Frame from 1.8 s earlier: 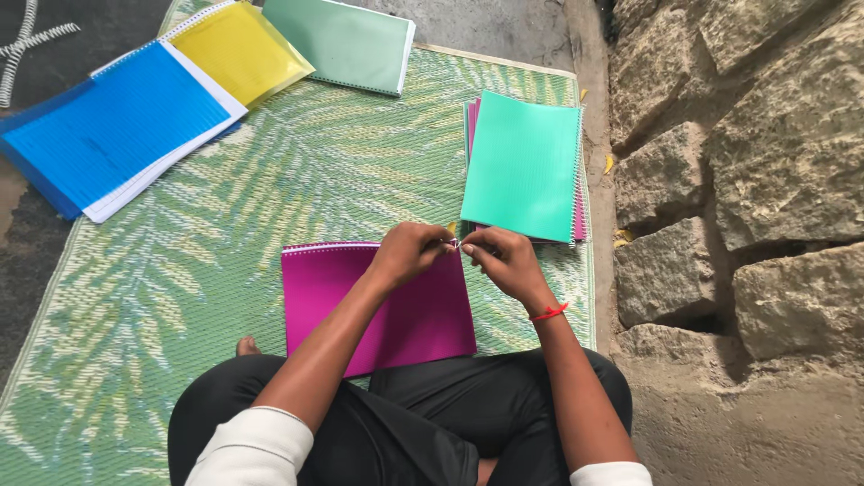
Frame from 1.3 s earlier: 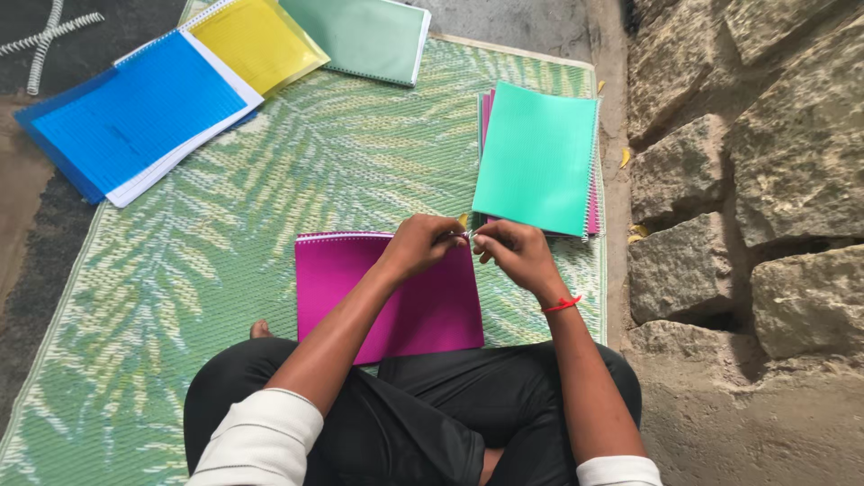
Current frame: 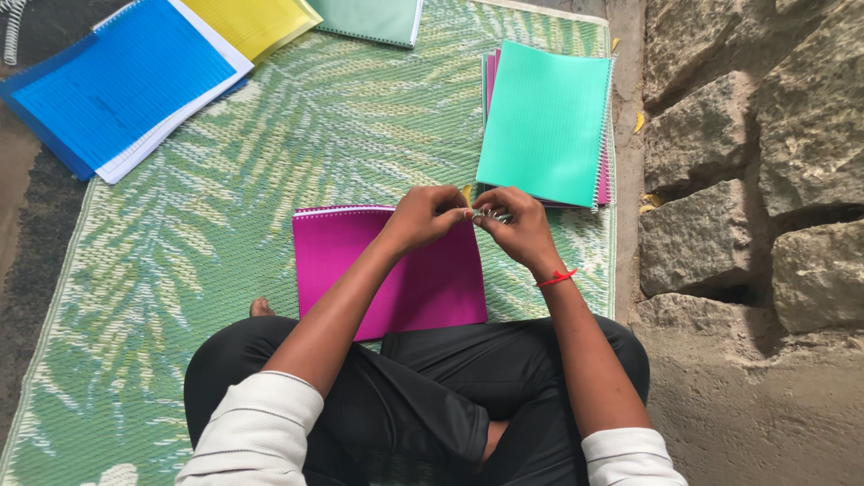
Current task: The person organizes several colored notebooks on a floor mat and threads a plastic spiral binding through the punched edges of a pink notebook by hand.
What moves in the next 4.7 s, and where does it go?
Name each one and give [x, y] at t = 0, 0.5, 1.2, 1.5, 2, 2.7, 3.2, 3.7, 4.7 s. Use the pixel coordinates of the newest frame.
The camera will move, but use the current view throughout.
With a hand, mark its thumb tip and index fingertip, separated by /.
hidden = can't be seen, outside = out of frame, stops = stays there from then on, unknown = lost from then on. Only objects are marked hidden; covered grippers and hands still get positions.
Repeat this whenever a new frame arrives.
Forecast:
left hand: [466, 214]/[462, 209] [465, 201]/[460, 208] [461, 216]/[454, 205] [457, 226]/[458, 193] [430, 215]/[426, 212] [427, 216]/[437, 205] [429, 219]/[432, 210] [428, 217]/[433, 208] [431, 218]/[442, 206]
right hand: [473, 219]/[477, 203] [493, 211]/[490, 203] [487, 215]/[488, 196] [491, 212]/[488, 213] [486, 203]/[486, 202] [481, 208]/[481, 204] stops

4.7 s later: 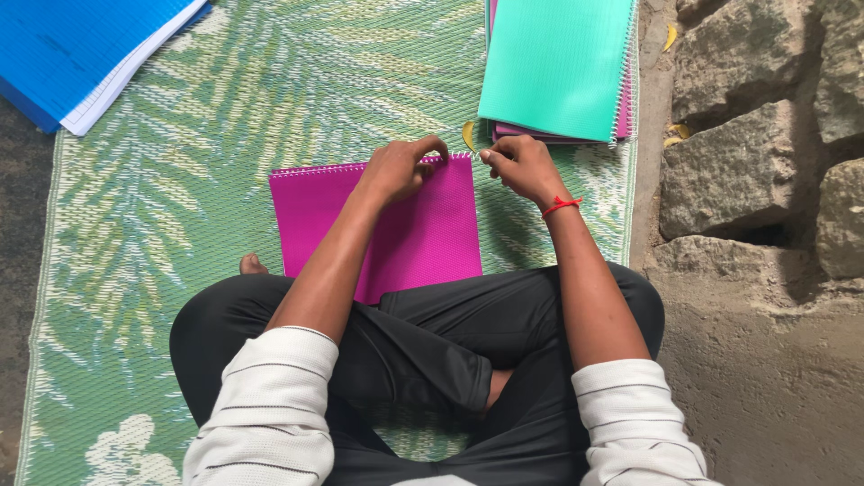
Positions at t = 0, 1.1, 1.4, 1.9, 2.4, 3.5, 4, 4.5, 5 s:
right hand: [484, 152]/[489, 161] [488, 150]/[489, 164] [489, 152]/[492, 157] [487, 147]/[490, 146] [485, 142]/[488, 156] [472, 153]/[480, 158] [473, 147]/[479, 165] [468, 155]/[476, 149] [473, 143]/[480, 144]

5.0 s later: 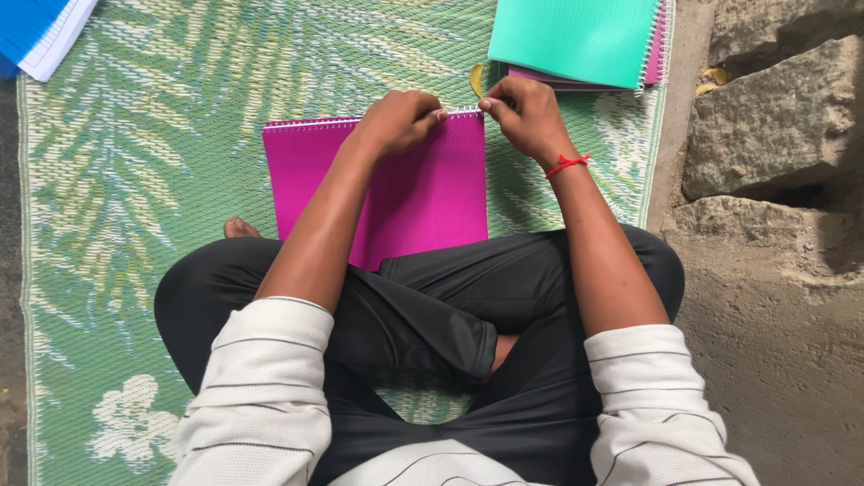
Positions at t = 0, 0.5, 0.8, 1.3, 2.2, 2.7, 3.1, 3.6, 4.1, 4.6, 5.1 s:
left hand: [441, 116]/[440, 114] [437, 121]/[432, 116] [434, 120]/[429, 117] [433, 121]/[429, 118] [435, 122]/[428, 118] [435, 122]/[428, 118] [434, 122]/[427, 117] [435, 122]/[428, 117] [433, 123]/[428, 116] [430, 127]/[427, 121] [430, 136]/[429, 124]
right hand: [483, 101]/[491, 103] [492, 99]/[496, 120] [488, 111]/[494, 105] [487, 101]/[487, 101] [483, 122]/[491, 103] [484, 116]/[486, 106] [493, 99]/[498, 125] [488, 116]/[499, 105] [487, 104]/[491, 120] [484, 117]/[488, 109] [479, 128]/[484, 116]

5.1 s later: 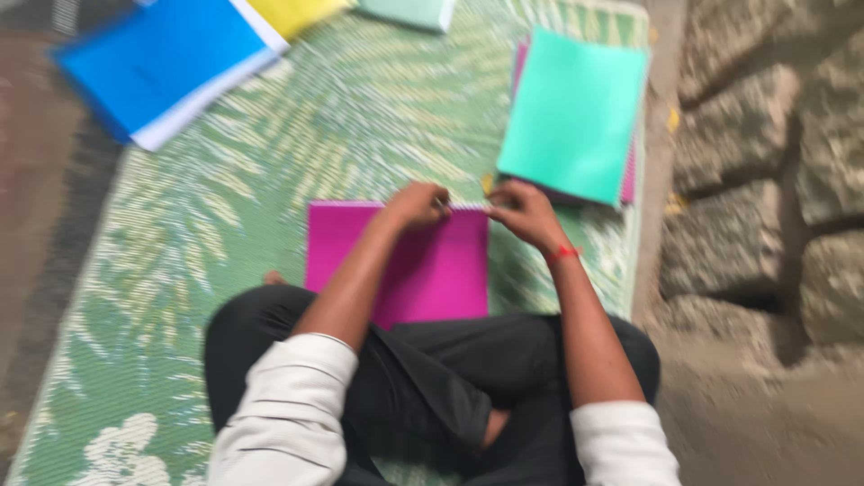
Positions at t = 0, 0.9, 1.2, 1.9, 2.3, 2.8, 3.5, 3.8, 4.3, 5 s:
pink punched notebook: [397, 263] [409, 269] [402, 245] [405, 271] [398, 267] [405, 265] [411, 261] stops
left hand: [447, 215]/[446, 206] [449, 227]/[446, 213] [446, 219]/[445, 207] [452, 219]/[450, 211] [449, 214]/[444, 207] [454, 209]/[452, 204] [457, 194]/[454, 196] [458, 196]/[456, 199] [460, 194]/[453, 200] [462, 184]/[454, 200]
right hand: [489, 211]/[494, 203] [485, 217]/[494, 213] [481, 208]/[487, 206] [488, 218]/[498, 219] [487, 206]/[493, 218] [492, 208]/[499, 207] [504, 199]/[508, 210] [503, 208]/[509, 203] [506, 200]/[507, 218] [504, 204]/[507, 206]

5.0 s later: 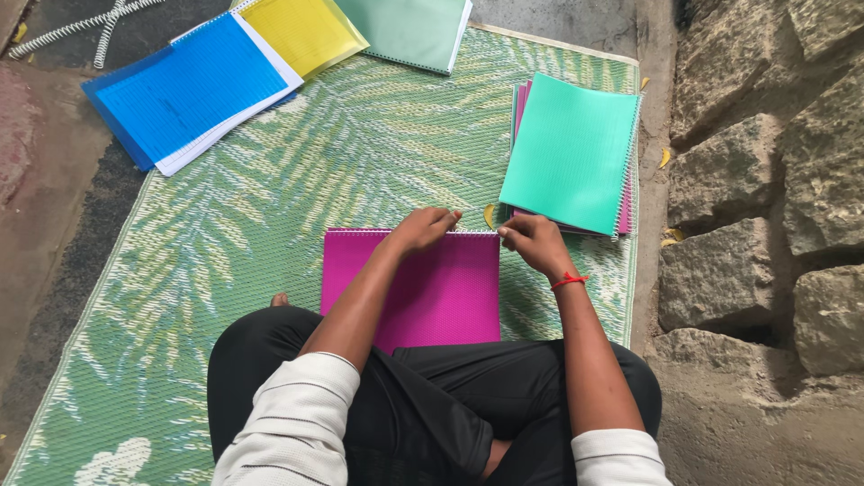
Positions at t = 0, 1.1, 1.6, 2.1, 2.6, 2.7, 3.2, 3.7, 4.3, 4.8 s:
left hand: [460, 212]/[451, 227] [433, 248]/[426, 231] stops

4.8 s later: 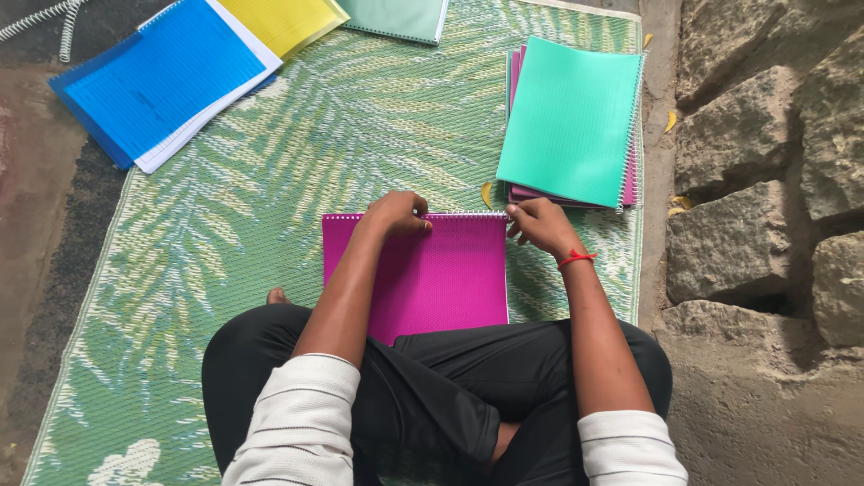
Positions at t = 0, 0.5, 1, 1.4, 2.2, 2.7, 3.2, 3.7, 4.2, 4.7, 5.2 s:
right hand: [507, 208]/[508, 219] [504, 223]/[506, 209] [507, 213]/[511, 219] [503, 231]/[509, 215] [509, 218]/[512, 215] [507, 220]/[513, 211] [509, 215]/[510, 216] [508, 217]/[511, 212] [510, 212]/[514, 210] [516, 204]/[521, 221] [509, 217]/[513, 209]

